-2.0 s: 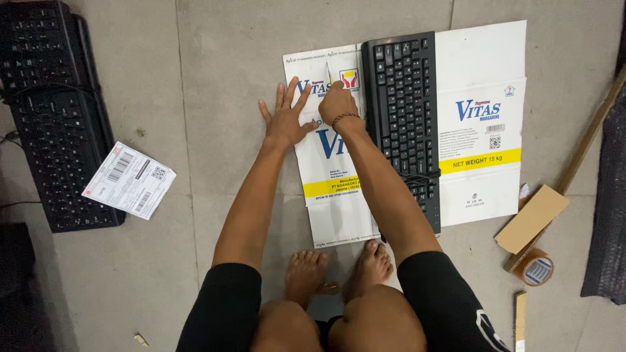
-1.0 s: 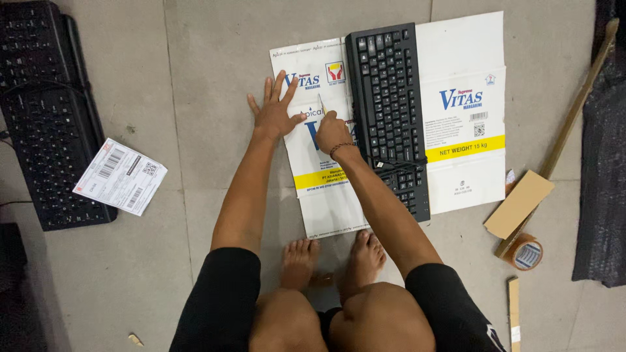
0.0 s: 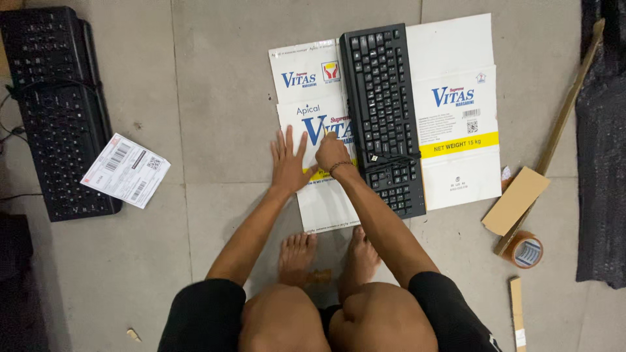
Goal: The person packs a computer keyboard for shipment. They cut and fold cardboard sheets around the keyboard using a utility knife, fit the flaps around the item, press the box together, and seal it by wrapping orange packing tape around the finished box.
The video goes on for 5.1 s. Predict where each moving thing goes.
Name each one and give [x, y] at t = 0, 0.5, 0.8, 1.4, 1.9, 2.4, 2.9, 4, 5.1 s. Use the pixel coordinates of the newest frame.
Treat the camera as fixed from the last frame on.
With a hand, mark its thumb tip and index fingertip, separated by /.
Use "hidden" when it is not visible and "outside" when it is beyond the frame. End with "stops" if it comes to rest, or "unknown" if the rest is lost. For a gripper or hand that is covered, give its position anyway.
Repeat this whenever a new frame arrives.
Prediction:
yellow utility knife: [326, 134] [325, 111] [327, 116] [334, 153] [337, 183] [343, 211] [341, 184] [346, 242] [336, 65]
left hand: [319, 162]/[303, 124] [309, 172]/[308, 115] [309, 173]/[308, 117] [311, 174]/[311, 116] [314, 175]/[312, 116] [317, 177]/[315, 117] [317, 178]/[316, 119] [317, 181]/[315, 122] [316, 126]/[309, 96]
right hand: [322, 143]/[330, 139] [320, 122]/[332, 116] [322, 129]/[334, 120] [329, 161]/[337, 158] [334, 189]/[341, 190] [341, 218]/[347, 221] [338, 192]/[344, 192] [340, 246]/[341, 241] [334, 71]/[343, 73]

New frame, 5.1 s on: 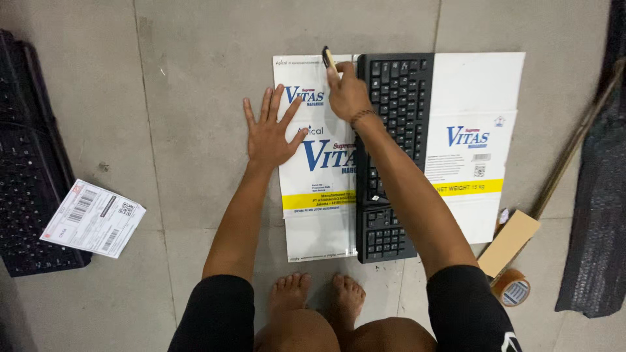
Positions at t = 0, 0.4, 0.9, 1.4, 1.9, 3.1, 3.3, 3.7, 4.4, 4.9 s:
white Vitas printed cardboard sheet: [393, 156] [393, 156] [393, 156] [393, 156] [393, 156] [393, 156] [393, 156] [391, 150] [407, 160] [408, 164]
yellow utility knife: [331, 65] [329, 64] [327, 80] [332, 141] [334, 218] [333, 246] [338, 167] [325, 153] [347, 150] [366, 147]
left hand: [306, 131]/[299, 98] [308, 132]/[301, 99] [311, 129]/[303, 96] [313, 122]/[305, 90] [312, 119]/[304, 86] [307, 110]/[284, 71] [302, 136]/[267, 108] [296, 132]/[277, 112] [320, 132]/[313, 111] [324, 117]/[312, 92]
right hand: [329, 73]/[338, 73] [330, 74]/[339, 76] [330, 99]/[339, 94] [334, 151]/[341, 152] [336, 225]/[343, 228] [334, 246]/[339, 244] [327, 168]/[333, 163] [315, 156]/[324, 153] [299, 164]/[311, 147] [346, 136]/[338, 134]

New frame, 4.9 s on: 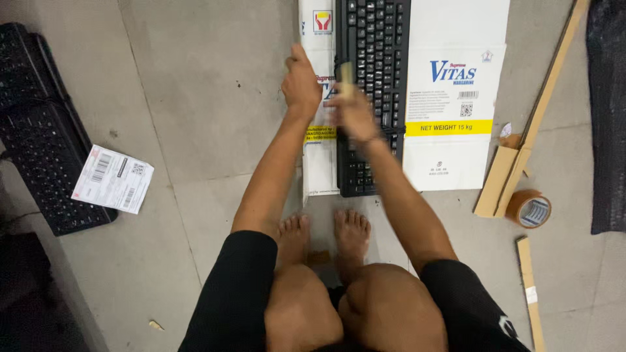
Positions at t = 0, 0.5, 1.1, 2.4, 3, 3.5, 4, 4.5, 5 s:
black keyboard with wrapped cable: [374, 90] [374, 90] [328, 94] [342, 98] [342, 98] [339, 95] [336, 98] [330, 99] [327, 100]
white Vitas printed cardboard sheet: [396, 96] [387, 95] [359, 95] [360, 92] [362, 91] [365, 92] [365, 96] [364, 100] [361, 103]
yellow utility knife: [347, 82] [436, 117] [436, 117] [436, 117] [436, 117] [436, 117] [436, 117] [465, 154] [500, 147]
left hand: [316, 77]/[299, 53] [294, 76]/[279, 43] [304, 81]/[295, 56] [329, 149]/[313, 124] [328, 182]/[291, 151] [327, 129]/[287, 93] [331, 129]/[330, 105] [320, 130]/[328, 108] [316, 128]/[320, 103]
right hand: [339, 90]/[333, 92] [410, 112]/[430, 92] [346, 124]/[361, 99] [290, 41]/[289, 8] [292, 41]/[291, 7] [354, 85]/[368, 62] [346, 95]/[353, 71] [456, 128]/[454, 116] [425, 122]/[429, 105]

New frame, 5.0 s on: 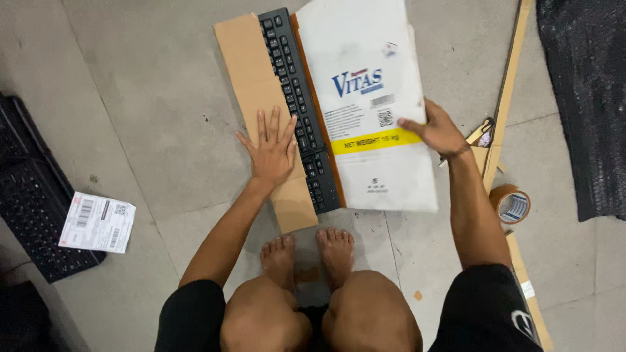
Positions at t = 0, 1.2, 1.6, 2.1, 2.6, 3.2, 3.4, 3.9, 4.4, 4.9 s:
black keyboard with wrapped cable: [298, 112] [271, 121] [270, 128] [270, 128] [270, 128] [270, 128] [270, 128] [267, 118] [252, 104] [275, 127]
white Vitas printed cardboard sheet: [328, 112] [279, 122] [278, 127] [277, 122] [275, 123] [277, 119] [278, 118] [277, 120] [258, 107] [286, 124]
left hand: [293, 141]/[294, 117] [293, 175]/[299, 145] [280, 169]/[277, 128] [273, 153]/[279, 110] [275, 150]/[280, 100] [280, 136]/[280, 80] [275, 129]/[280, 78] [242, 95]/[250, 80] [216, 110]/[208, 94] [259, 156]/[252, 138]
right hand: [399, 122]/[402, 105] [310, 83]/[284, 71] [282, 117]/[265, 73] [282, 141]/[266, 96] [273, 135]/[269, 103] [281, 138]/[284, 114] [276, 181]/[284, 157] [286, 155]/[283, 136] [303, 119]/[278, 112] [296, 108]/[301, 78]

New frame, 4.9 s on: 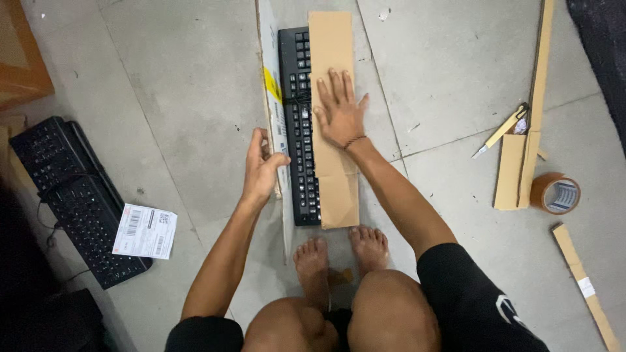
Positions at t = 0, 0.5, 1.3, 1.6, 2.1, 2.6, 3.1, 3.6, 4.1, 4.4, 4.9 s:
white Vitas printed cardboard sheet: [309, 127] [299, 131] [298, 132] [286, 131] [295, 128] [302, 128] [306, 128] [295, 138] [294, 141] [295, 141] [290, 144]
yellow utility knife: [503, 130] [503, 130] [503, 130] [503, 130] [503, 130] [503, 130] [489, 126] [327, 125] [311, 119] [314, 119] [321, 100]
left hand: [285, 159]/[277, 142] [266, 169]/[257, 129] [270, 168]/[262, 119] [279, 144]/[247, 91] [295, 157]/[292, 124] [287, 147]/[278, 107] [236, 118]/[202, 78] [252, 142]/[254, 115] [252, 145]/[255, 120] [254, 146]/[252, 110] [246, 148]/[252, 128]
right hand: [318, 111]/[321, 81] [310, 117]/[318, 66] [305, 121]/[305, 66] [302, 119]/[304, 73] [302, 113]/[325, 74] [437, 115]/[432, 99] [474, 127]/[480, 113] [310, 134]/[314, 105] [304, 139]/[312, 90] [307, 138]/[313, 89] [290, 119]/[301, 90]

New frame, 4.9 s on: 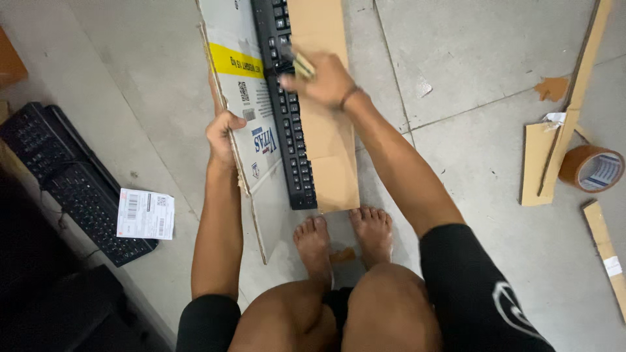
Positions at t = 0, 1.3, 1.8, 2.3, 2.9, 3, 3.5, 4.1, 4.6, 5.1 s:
black keyboard with wrapped cable: [284, 102] [284, 102] [284, 102] [284, 102] [284, 102] [284, 102] [284, 102] [311, 96] [396, 66] [406, 65]
white Vitas printed cardboard sheet: [286, 110] [271, 107] [272, 109] [272, 111] [270, 111] [270, 111] [266, 110] [276, 106] [377, 76] [388, 76]
yellow utility knife: [303, 65] [257, 9] [253, 15] [249, 16] [249, 18] [248, 18] [248, 19] [402, 42] outside [290, 33]
left hand: [237, 118]/[244, 93] [218, 170]/[194, 112] [215, 179]/[194, 125] [211, 179]/[202, 130] [209, 179]/[196, 126] [208, 179]/[197, 128] [197, 180]/[193, 143] [174, 142]/[176, 140] [267, 133]/[265, 122] [303, 113]/[281, 77]
right hand: [283, 81]/[294, 44] [260, 28]/outside [254, 34]/[241, 1] [251, 35]/[239, 0] [251, 35]/[240, 5] [250, 34]/[238, 4] [249, 32]/[239, 1] [375, 79]/[412, 21] outside [306, 44]/[301, 9]

